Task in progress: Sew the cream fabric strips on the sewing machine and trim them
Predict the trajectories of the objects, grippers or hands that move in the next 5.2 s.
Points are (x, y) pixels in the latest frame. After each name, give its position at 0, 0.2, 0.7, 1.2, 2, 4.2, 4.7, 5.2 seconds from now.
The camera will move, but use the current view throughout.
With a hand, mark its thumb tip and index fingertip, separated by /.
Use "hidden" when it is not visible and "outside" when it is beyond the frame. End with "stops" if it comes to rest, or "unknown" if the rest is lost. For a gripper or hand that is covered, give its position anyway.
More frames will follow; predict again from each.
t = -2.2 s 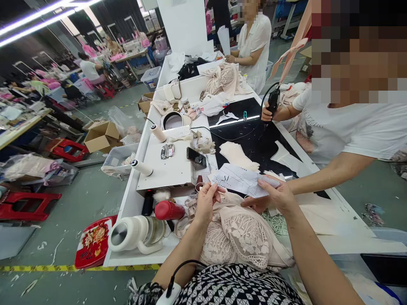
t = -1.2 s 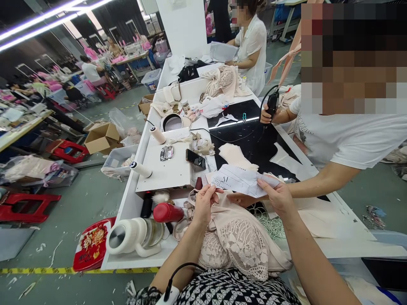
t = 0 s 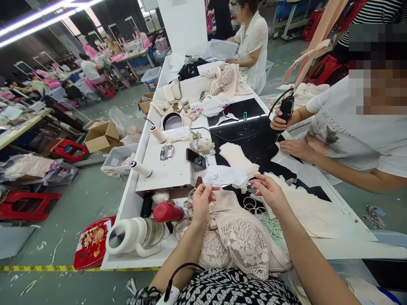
white paper pattern with handwriting: (225, 176) (222, 177) (223, 177) (232, 191) (230, 191) hidden (239, 204) (205, 218)
left hand: (213, 184)/(209, 191) (211, 183)/(208, 190) (212, 184)/(209, 191) (215, 188)/(214, 188) (215, 183)/(216, 183) unknown
right hand: (252, 180)/(254, 176) (249, 181)/(251, 178) (247, 183)/(248, 181) (245, 183)/(246, 177) (240, 191)/(239, 191) (256, 187)/(256, 192) (256, 194)/(252, 194) (255, 178)/(252, 172)

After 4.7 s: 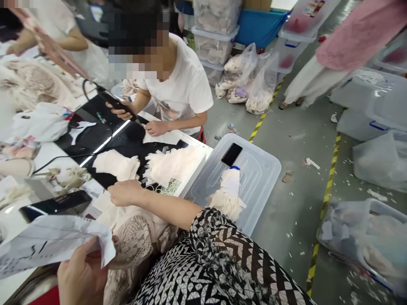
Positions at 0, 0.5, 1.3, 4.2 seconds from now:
white paper pattern with handwriting: (57, 240) outside outside hidden
stack of cream fabric pieces: (117, 165) (120, 170) (132, 167) hidden
left hand: (108, 242)/(101, 235) (41, 285)/(42, 276) outside/(35, 298) unknown
right hand: (115, 197)/(115, 198) (120, 179)/(120, 174) (126, 171)/(132, 169) unknown

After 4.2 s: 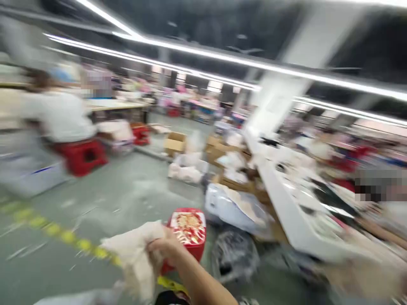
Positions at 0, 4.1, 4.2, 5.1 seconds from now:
stack of cream fabric pieces: (137, 254) outside outside outside
right hand: (147, 240)/(148, 236) outside outside unknown

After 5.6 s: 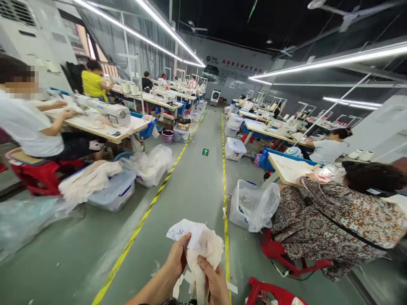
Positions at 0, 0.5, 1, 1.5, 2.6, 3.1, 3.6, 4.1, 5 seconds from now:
white paper pattern with handwriting: (188, 232) (208, 169) (208, 141) (219, 125) (228, 112) (234, 110) (240, 108) (246, 108) (262, 111)
stack of cream fabric pieces: (207, 256) (223, 169) (220, 139) (229, 130) (231, 115) (237, 112) (242, 110) (249, 111) (261, 113)
left hand: (193, 234)/(196, 231) (209, 168)/(208, 167) (209, 142)/(208, 142) (219, 125)/(219, 125) (229, 111)/(229, 112) (234, 109)/(234, 111) (240, 107)/(240, 108) (247, 108)/(246, 109) (262, 110)/(262, 112)
right hand: (202, 255)/(201, 247) (220, 165)/(218, 170) (219, 137)/(219, 141) (228, 127)/(228, 132) (231, 113)/(231, 116) (237, 110)/(236, 113) (241, 109)/(241, 111) (249, 110)/(248, 112) (261, 112)/(261, 115)

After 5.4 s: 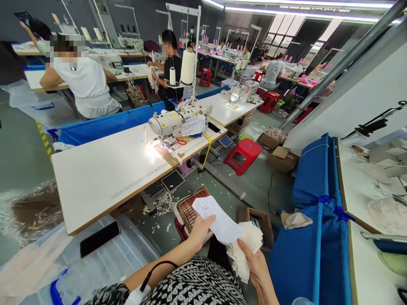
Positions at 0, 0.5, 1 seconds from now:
white paper pattern with handwriting: (218, 219) (216, 186) (237, 172)
stack of cream fabric pieces: (246, 247) (247, 181) (252, 146)
left hand: (218, 215)/(217, 211) (218, 184)/(216, 182) (237, 169)/(233, 170)
right hand: (238, 238)/(237, 234) (245, 180)/(242, 182) (251, 145)/(247, 147)

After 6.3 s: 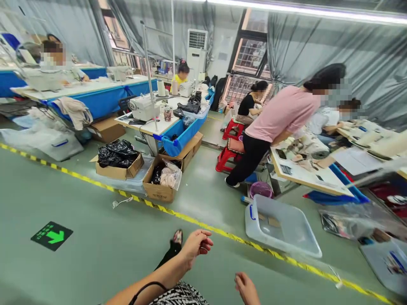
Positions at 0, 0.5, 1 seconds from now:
left hand: (210, 237)/(211, 234) (217, 148)/(219, 150) (226, 119)/(226, 121)

